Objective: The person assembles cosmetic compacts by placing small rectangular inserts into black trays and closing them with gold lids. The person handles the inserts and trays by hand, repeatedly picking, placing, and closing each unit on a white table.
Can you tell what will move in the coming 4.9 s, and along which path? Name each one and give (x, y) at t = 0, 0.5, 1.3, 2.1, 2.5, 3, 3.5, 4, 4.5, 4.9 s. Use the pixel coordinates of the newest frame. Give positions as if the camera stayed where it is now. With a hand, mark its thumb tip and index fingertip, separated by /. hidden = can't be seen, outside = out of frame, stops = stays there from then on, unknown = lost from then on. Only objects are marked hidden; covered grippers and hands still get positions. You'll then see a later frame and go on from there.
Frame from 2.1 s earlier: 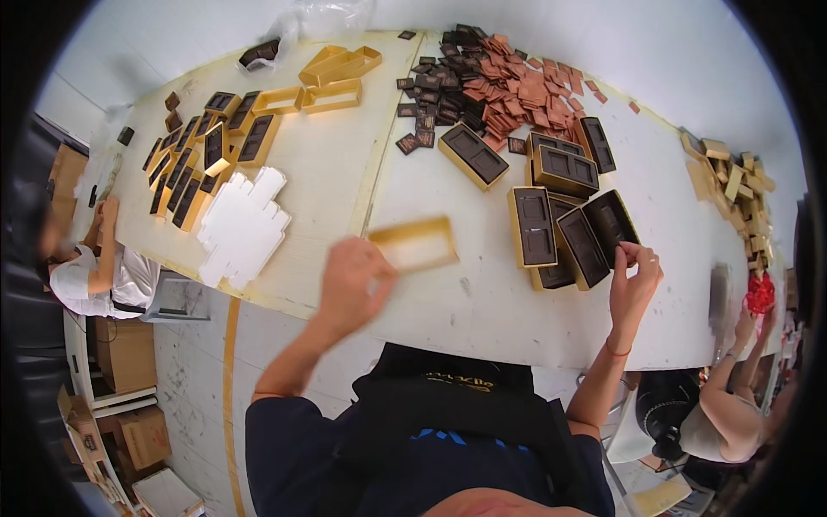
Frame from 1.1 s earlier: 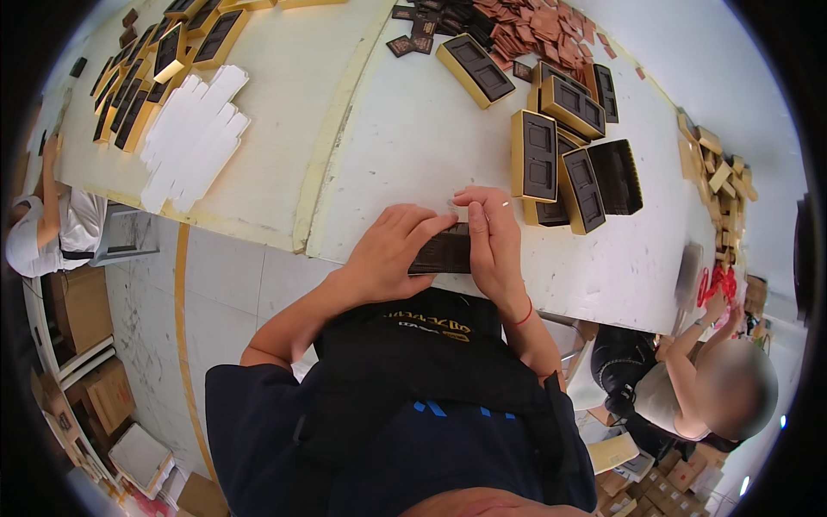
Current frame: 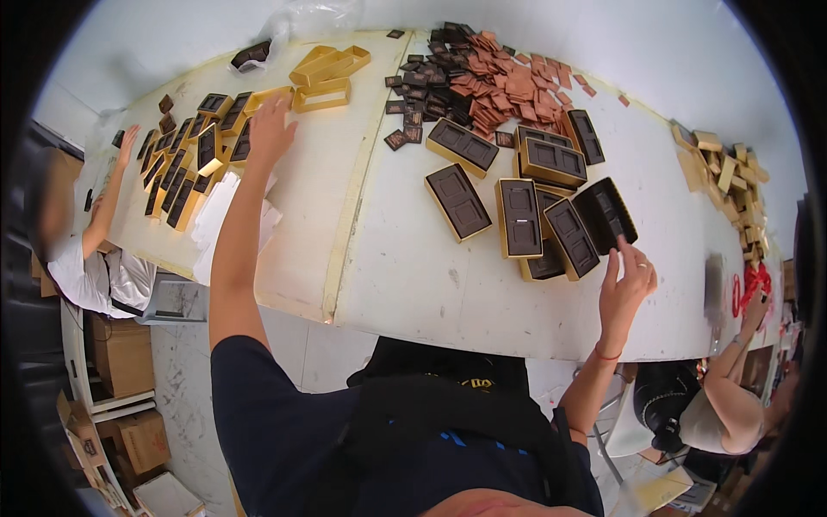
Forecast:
gold box shell: (322, 94) (373, 191) (430, 313) (422, 311) (430, 309) (426, 301) (430, 263) (342, 193) stops
dark plastic tray: (605, 213) (612, 212) (436, 314) (416, 310) (427, 308) (425, 301) (430, 263) (341, 190) stops
gold box shell: (322, 70) (322, 70) (322, 70) (322, 70) (322, 70) (322, 70) (322, 70) (321, 71) (370, 158) (435, 309)
dark plastic tray: hidden hidden hidden hidden hidden hidden hidden (601, 215) (625, 219) (489, 316)
left hand: (292, 122)/(287, 95) (359, 225)/(355, 219) (436, 330)/(430, 279) (443, 332)/(442, 286) (438, 332)/(438, 287) (426, 321)/(435, 278) (402, 282)/(424, 236) (330, 92)/(310, 62) (342, 189)/(340, 185) (431, 327)/(413, 283)
right hand: (616, 254)/(622, 237) (613, 240)/(621, 249) (479, 280)/(477, 281) (480, 312)/(463, 294) (478, 332)/(466, 313) (441, 322)/(439, 277) (444, 306)/(444, 258) (603, 256)/(612, 231) (626, 249)/(628, 252) (517, 297)/(518, 299)

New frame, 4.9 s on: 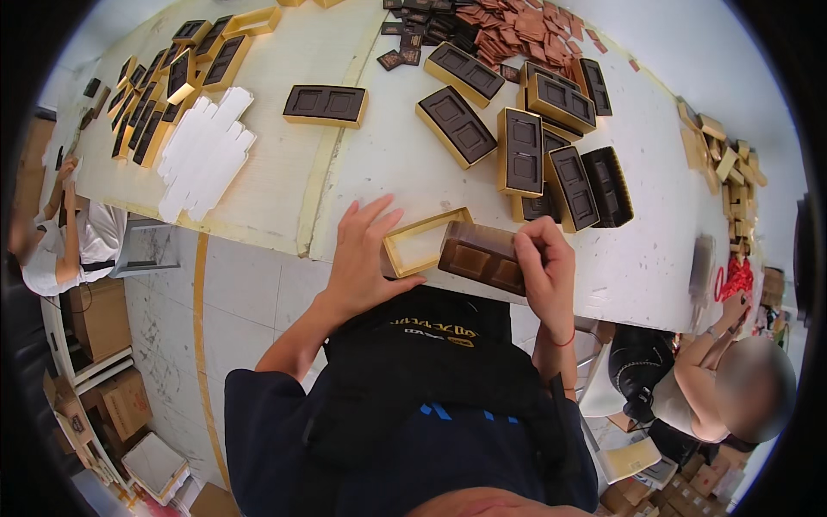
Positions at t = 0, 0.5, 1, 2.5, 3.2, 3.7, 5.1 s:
gold box shell: (426, 242) (425, 258) (444, 258) (353, 19) stops
dark plastic tray: (485, 256) (429, 258) (446, 259) hidden hidden hidden hidden
gold box shell: hidden hidden hidden outside (422, 219) (442, 269) (387, 63)
dark plastic tray: hidden hidden hidden (600, 179) (524, 240) (456, 282) (364, 67)
left hand: (417, 264)/(400, 213) (427, 281)/(426, 224) (435, 287)/(439, 233) (322, 10)/outside (392, 245)/(390, 192) (426, 287)/(457, 239) (381, 96)/(360, 49)
right hand: (517, 237)/(518, 240) (447, 232)/(444, 209) (478, 258)/(474, 232) (594, 212)/(601, 201) (548, 268)/(543, 266) (497, 233)/(496, 238) (598, 220)/(608, 204)

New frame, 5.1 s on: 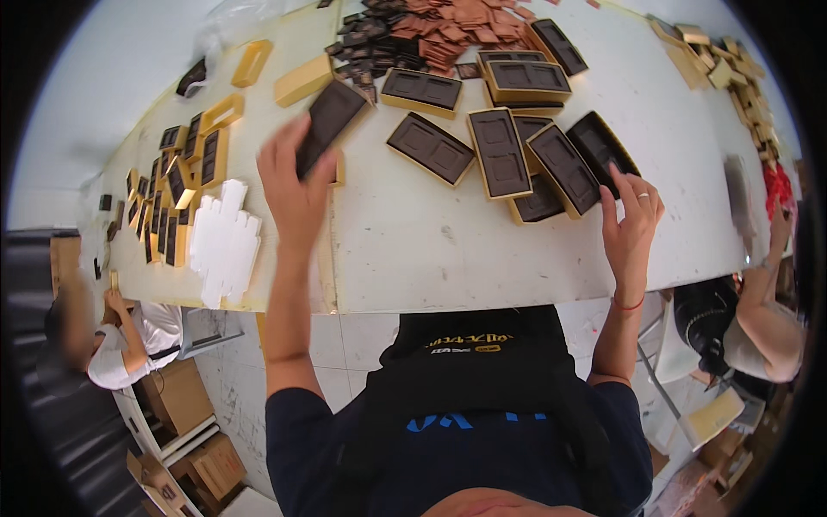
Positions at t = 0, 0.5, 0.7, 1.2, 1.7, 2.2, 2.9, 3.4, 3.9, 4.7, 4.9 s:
gold box shell: (336, 169) (308, 184) (311, 176) stops
gold box shell: (332, 127) (273, 146) stops
dark plastic tray: (328, 125) (285, 137) (269, 142) stops
gold box shell: (252, 63) (252, 63) (252, 63) (247, 68) (427, 271) (440, 277) (458, 286) (461, 288) (454, 288) (358, 169) (358, 169)
dark plastic tray: (602, 151) (601, 148) (644, 171) (609, 233) (469, 271) (442, 277) (459, 287) (460, 289) (454, 288) (355, 167) (355, 167)
gold box shell: (222, 111) (222, 111) (222, 111) (222, 111) (222, 111) (222, 111) (222, 111) (222, 111) (222, 111) (215, 106) (311, 161)
dark plastic tray: hidden hidden hidden hidden hidden hidden hidden hidden hidden (617, 190) (660, 176)
left hand: (344, 155)/(307, 120) (349, 194)/(335, 152) (350, 186)/(329, 143) (258, 71)/(227, 67) (414, 296)/(404, 253) (444, 304)/(432, 246) (447, 312)/(445, 252) (452, 316)/(468, 275) (431, 313)/(421, 266) (233, 112)/(227, 108) (323, 179)/(305, 178)
right hand: (607, 191)/(611, 170) (614, 190)/(616, 187) (662, 215)/(655, 202) (622, 245)/(642, 222) (490, 250)/(478, 245) (461, 240)/(462, 239) (463, 310)/(449, 257) (470, 309)/(475, 249) (480, 308)/(484, 253) (609, 200)/(615, 199) (638, 214)/(644, 208)

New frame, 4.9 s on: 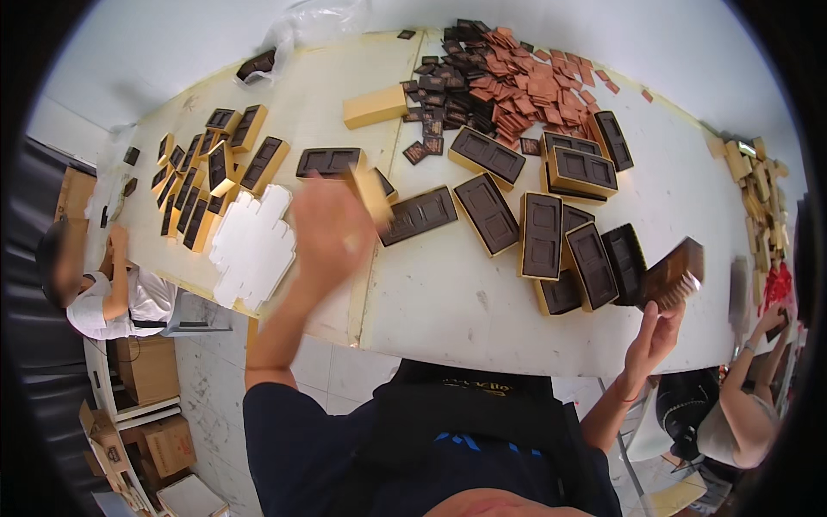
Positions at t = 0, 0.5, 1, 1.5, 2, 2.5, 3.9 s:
gold box shell: (368, 196) (451, 309) (461, 342) (484, 346) (481, 340) (462, 278) (477, 289)
dark plastic tray: (673, 274) (515, 334) (464, 343) (485, 348) (484, 340) (464, 277) (477, 289)
stack of dark plastic trays: (624, 264) (624, 264) (624, 264) (624, 264) (624, 264) (624, 264) (293, 52)
left hand: (374, 217)/(359, 212) (443, 343)/(436, 283) (466, 356)/(481, 314) (461, 355)/(477, 314) (460, 354)/(477, 331) (440, 295)/(453, 267) (379, 109)/(364, 79)
right hand: (648, 306)/(654, 302) (551, 323)/(545, 320) (495, 312)/(497, 307) (504, 344)/(506, 325) (496, 352)/(497, 340) (612, 301)/(657, 262) (611, 315)/(619, 302)

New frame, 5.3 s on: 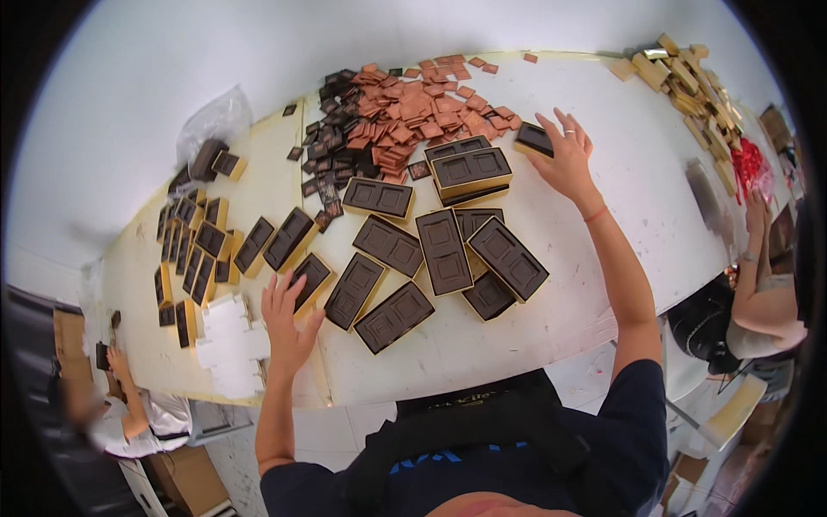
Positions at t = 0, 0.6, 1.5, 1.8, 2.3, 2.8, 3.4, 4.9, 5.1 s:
gold box shell: (389, 246) (404, 279) (380, 318) stops
dark plastic tray: (389, 244) (404, 279) (380, 318) stops
gold box with dark tray: (472, 172) (484, 253) (458, 267) (458, 267) (458, 267) (458, 267) (458, 267) (452, 201) (435, 199)
gold box with dark tray: (457, 149) (457, 149) (457, 149) (457, 149) (457, 149) (457, 149) (426, 201) (551, 140) (551, 140)
gold box with dark tray: (474, 195) (460, 211) (431, 220) stops
gold box with dark tray: (478, 222) (438, 243) (413, 248) stops
gold box with dark tray: (536, 141) (555, 110) stops
black square insert: (419, 169) (419, 169) (419, 169) (428, 169) (417, 213) (412, 207) (418, 213) (551, 139) (551, 139)
copper square insert: hidden hidden (396, 180) (395, 180) (398, 191) (396, 172) (443, 204) (562, 135) (562, 135)
copper square insert: hidden hidden hidden hidden hidden (388, 182) (379, 182) (391, 176) (400, 194)
left hand: (321, 312)/(302, 281) (395, 290)/(388, 254) (395, 197)/(390, 175) (395, 192)/(388, 173) (398, 204)/(397, 186) (404, 191)/(391, 179) (403, 238)/(407, 200) (396, 189)/(397, 164) (396, 184)/(400, 183)
right hand: (534, 150)/(542, 115) (479, 283)/(473, 222) (440, 181)/(432, 161) (434, 178)/(434, 166) (426, 217)/(419, 205) (410, 190)/(406, 178) (458, 229)/(448, 214) (487, 224)/(457, 178) (444, 210)/(416, 161)

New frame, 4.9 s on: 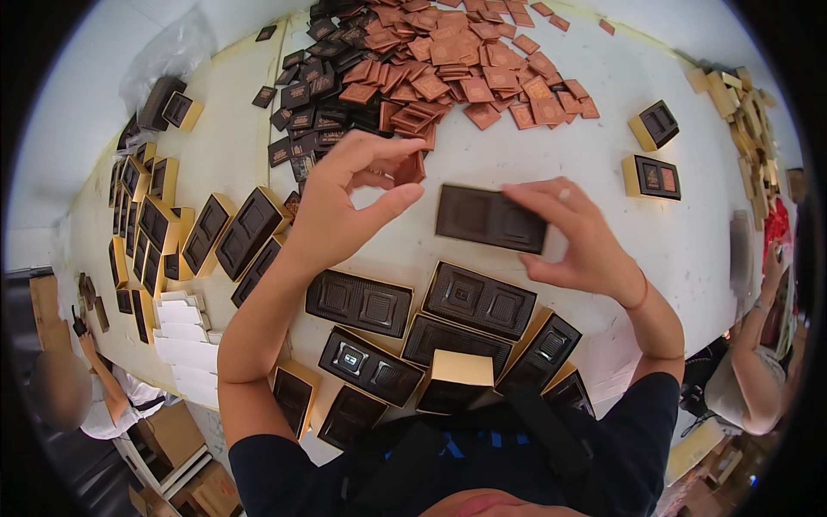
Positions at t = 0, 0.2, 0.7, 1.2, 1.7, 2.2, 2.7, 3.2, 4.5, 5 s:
gold box with dark tray: (491, 218) (471, 220) (473, 226) (475, 224) (477, 227) (481, 221) (555, 205) (635, 188) stops
gold box with dark tray: (479, 300) (479, 300) (479, 300) (479, 300) (479, 300) (479, 300) (492, 302) (466, 226) (483, 261) (480, 254)
copper square insert: (406, 168) (415, 194) (454, 224) (460, 229) (463, 236) (460, 226) (540, 201) (645, 176) stops
black square insert: hidden hidden (372, 168) (409, 174) (460, 212) (505, 215) (576, 212) hidden (634, 201) (634, 201)
copper square insert: hidden hidden hidden hidden hidden (522, 116) (522, 116) (526, 114) (508, 250) (505, 248)
black square insert: hidden hidden (411, 158) (411, 158) (411, 158) (411, 158) (411, 158) (411, 158) (403, 174) (427, 209)
left hand: (411, 188)/(416, 145) (411, 178)/(415, 171) (381, 179)/(372, 148) (398, 175)/(399, 156) (448, 225)/(444, 203) (441, 262)/(468, 231) (447, 316)/(467, 292) (423, 264)/(436, 220) (401, 193)/(407, 163) (406, 220)/(426, 218)
right hand: (529, 257)/(508, 187) (478, 233)/(454, 155) (473, 226)/(453, 215) (477, 229)/(463, 224) (475, 215)/(472, 173) (510, 216)/(496, 203) (581, 245)/(577, 210) (541, 137)/(528, 112) (525, 280)/(496, 247) (516, 278)/(498, 245)

